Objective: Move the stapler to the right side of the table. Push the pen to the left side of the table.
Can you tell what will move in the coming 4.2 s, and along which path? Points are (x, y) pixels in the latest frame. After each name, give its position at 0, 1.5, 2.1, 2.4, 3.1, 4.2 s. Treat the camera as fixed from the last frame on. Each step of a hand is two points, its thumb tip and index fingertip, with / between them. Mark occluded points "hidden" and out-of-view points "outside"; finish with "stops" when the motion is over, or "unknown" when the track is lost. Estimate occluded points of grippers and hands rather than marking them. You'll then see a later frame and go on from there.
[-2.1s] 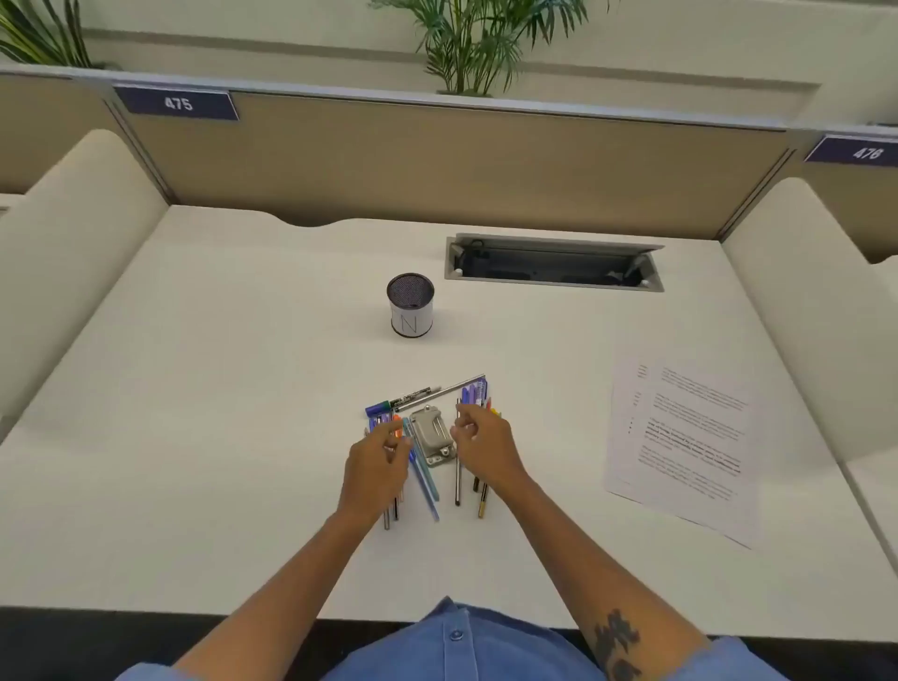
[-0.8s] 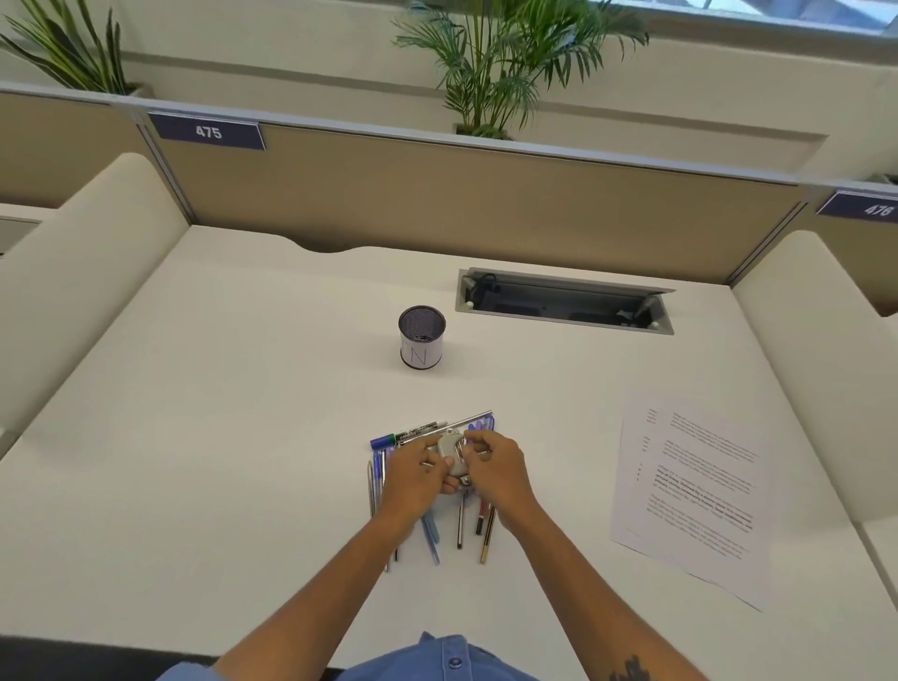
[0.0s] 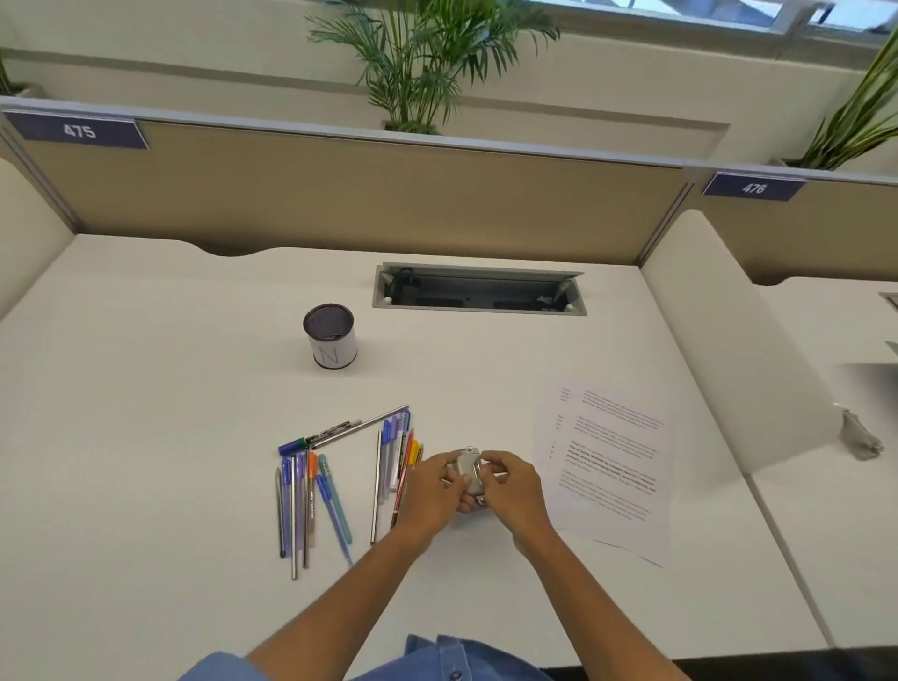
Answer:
grey metal hole punch (stapler): (471, 475) (478, 494) stops
bunch of assorted pens: (344, 484) (335, 483) (219, 498) (107, 516) outside outside
left hand: (464, 477)/(469, 453) (345, 478)/(344, 434) (229, 490)/(228, 443) (115, 505)/(119, 458) outside outside
right hand: (488, 467)/(480, 456) (359, 469)/(375, 425) (242, 480)/(257, 438) (122, 501)/(139, 452) outside outside

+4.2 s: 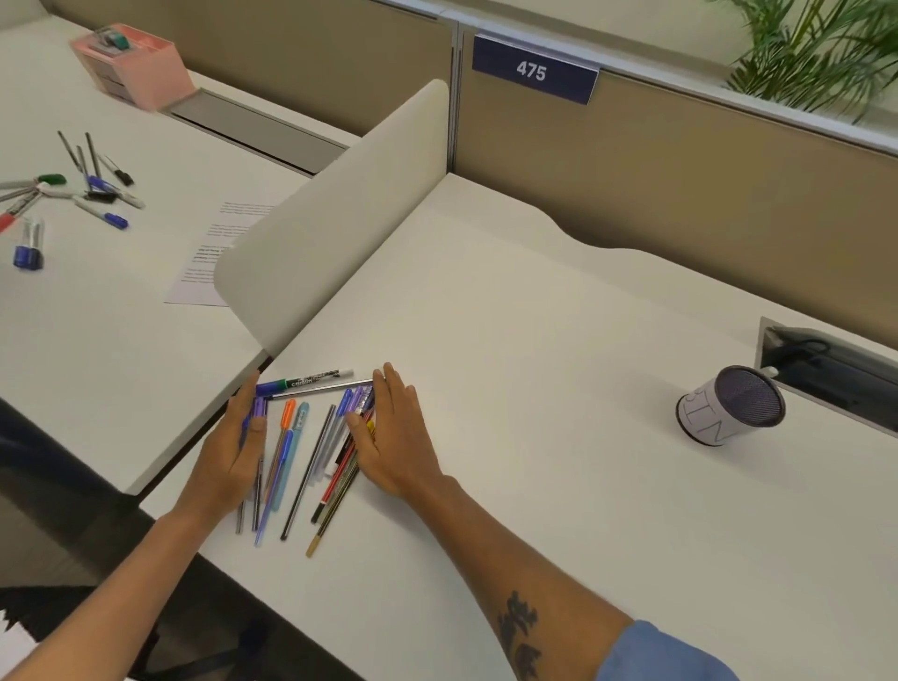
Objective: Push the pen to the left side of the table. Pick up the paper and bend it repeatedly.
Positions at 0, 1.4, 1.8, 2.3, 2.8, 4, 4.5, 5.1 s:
stack of printed white paper: outside outside outside outside outside outside (848, 557) (749, 550)
left hand: (265, 418)/(262, 371) outside outside outside outside outside (888, 610)/(868, 545) (754, 600)/(754, 573)
right hand: (354, 412)/(380, 371) outside outside outside outside outside outside (855, 663)/(872, 633)

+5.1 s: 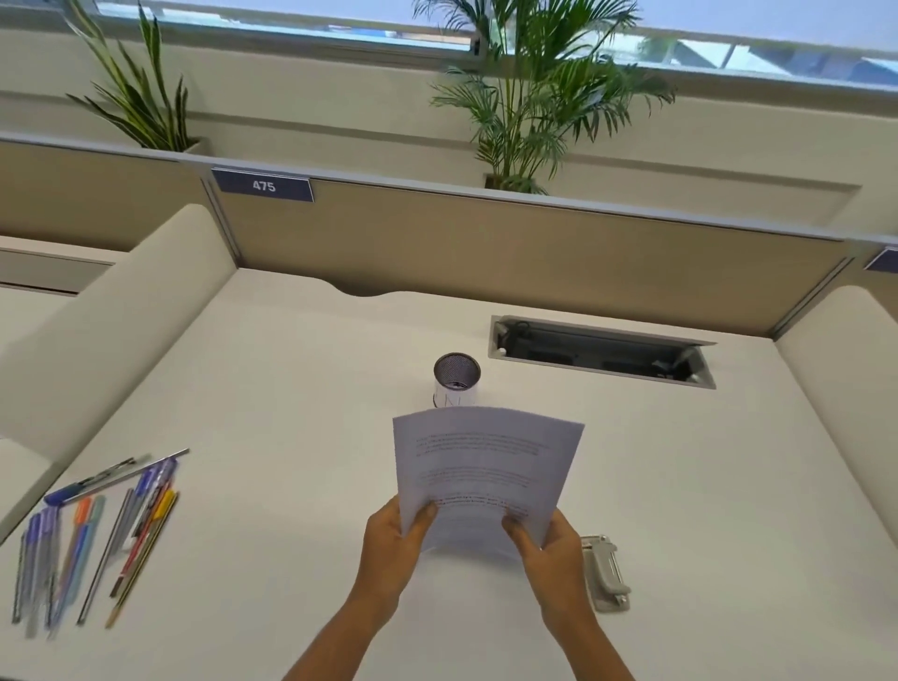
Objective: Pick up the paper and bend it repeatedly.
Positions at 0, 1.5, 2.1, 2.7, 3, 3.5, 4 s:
stack of printed white paper: (480, 477) (473, 501) (468, 508) (460, 500) (487, 499) (488, 465) (479, 513)
left hand: (433, 500)/(433, 482) (396, 525)/(398, 513) (381, 523)/(389, 509) (425, 554)/(408, 524) (407, 531)/(396, 505) (430, 485)/(440, 489) (432, 521)/(443, 535)
right hand: (505, 516)/(516, 494) (538, 526)/(541, 526) (540, 530)/(543, 517) (502, 520)/(503, 502) (528, 513)/(528, 493) (532, 498)/(535, 507) (516, 533)/(512, 535)

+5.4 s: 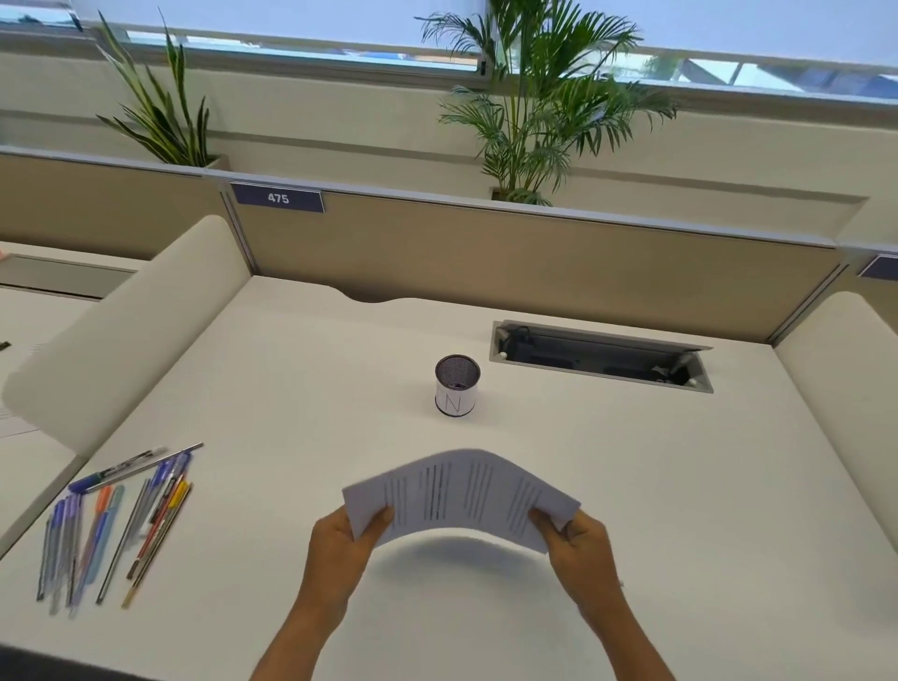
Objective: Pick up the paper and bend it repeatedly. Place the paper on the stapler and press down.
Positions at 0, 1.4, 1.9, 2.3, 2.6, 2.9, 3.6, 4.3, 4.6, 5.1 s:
stack of printed white paper: (457, 494) (467, 496) (585, 510) (667, 557) (694, 574) (697, 580) (680, 576) (666, 576) stops
left hand: (388, 509)/(387, 505) (421, 538)/(418, 529) (457, 572)/(471, 559) (523, 549)/(529, 536) (547, 528)/(540, 512) (568, 509)/(547, 491) (580, 500)/(552, 486) (592, 505)/(552, 485) (589, 507)/(550, 483) (574, 513)/(545, 483)
right hand: (534, 518)/(532, 517) (508, 515)/(505, 514) (623, 529)/(625, 519) (713, 559)/(711, 552) (734, 571)/(731, 566) (736, 573)/(731, 568) (717, 565)/(711, 559) (703, 564)/(695, 556) stops

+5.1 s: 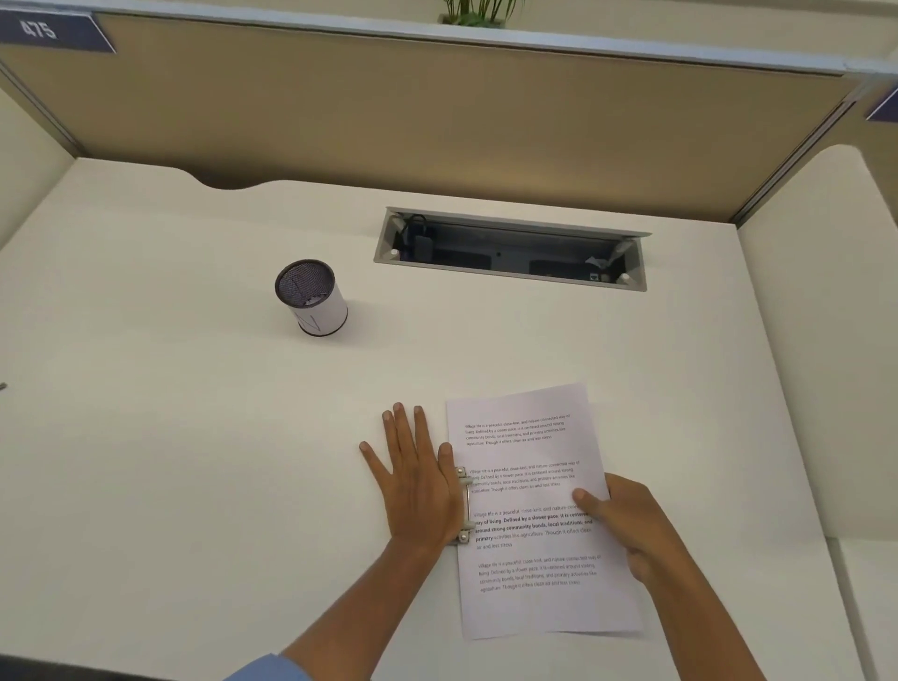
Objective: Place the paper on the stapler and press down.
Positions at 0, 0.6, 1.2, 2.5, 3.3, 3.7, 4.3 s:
stack of printed white paper: (535, 511) (533, 509) (532, 502) (569, 416) (665, 520) (681, 524) (672, 523)
left hand: (440, 447)/(415, 412) (440, 448)/(415, 412) (446, 447)/(416, 410) (441, 422)/(445, 413) (590, 516)/(597, 480) (620, 531)/(618, 505) (617, 524)/(594, 469)
right hand: (574, 492)/(572, 484) (573, 495)/(571, 486) (583, 501)/(579, 488) (625, 457)/(624, 436) (725, 541)/(724, 528) (748, 531)/(763, 522) (729, 522)/(765, 513)

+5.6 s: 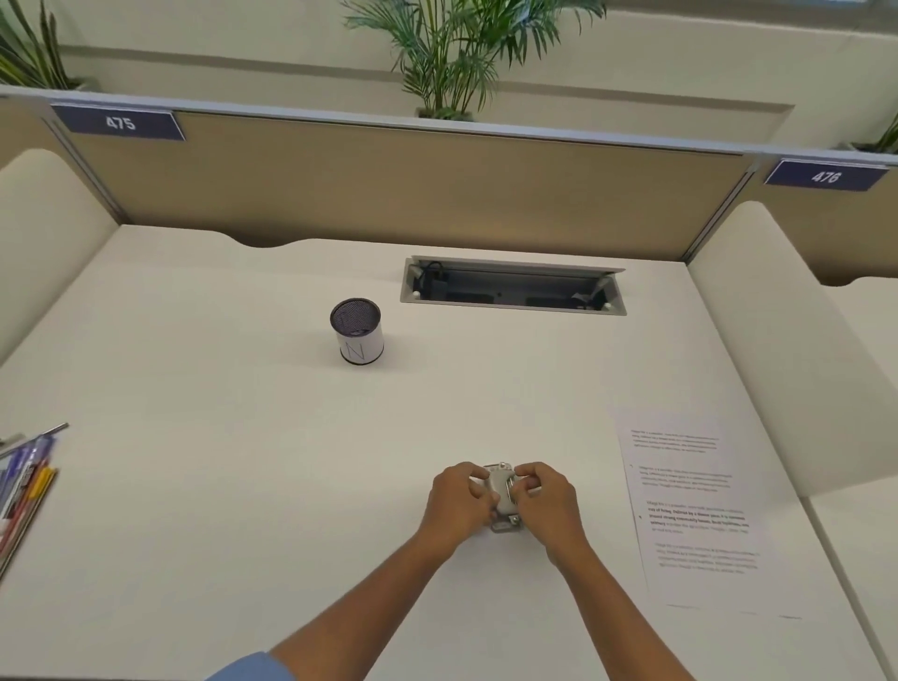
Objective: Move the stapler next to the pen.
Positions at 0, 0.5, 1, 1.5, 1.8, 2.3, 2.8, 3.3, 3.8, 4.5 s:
grey metal hole punch (stapler): (501, 497) (498, 491) (398, 487) (232, 508) (153, 518) (76, 524) (56, 517) (29, 518) (9, 520) (11, 523)
left hand: (493, 501)/(489, 482) (486, 498)/(485, 481) (384, 491)/(390, 473) (214, 515)/(229, 491) (136, 523)/(149, 498) (66, 530)/(70, 504) (51, 527)/(55, 499) (26, 530)/(30, 501) (7, 526)/(9, 506) (208, 504)/(192, 465)
right hand: (522, 487)/(514, 477) (519, 481)/(509, 470) (414, 477)/(410, 461) (252, 503)/(246, 484) (160, 520)/(163, 497) (64, 539)/(88, 507) (27, 542)/(67, 501) (6, 544)/(48, 505) (10, 541)/(43, 503) (263, 507)/(268, 472)

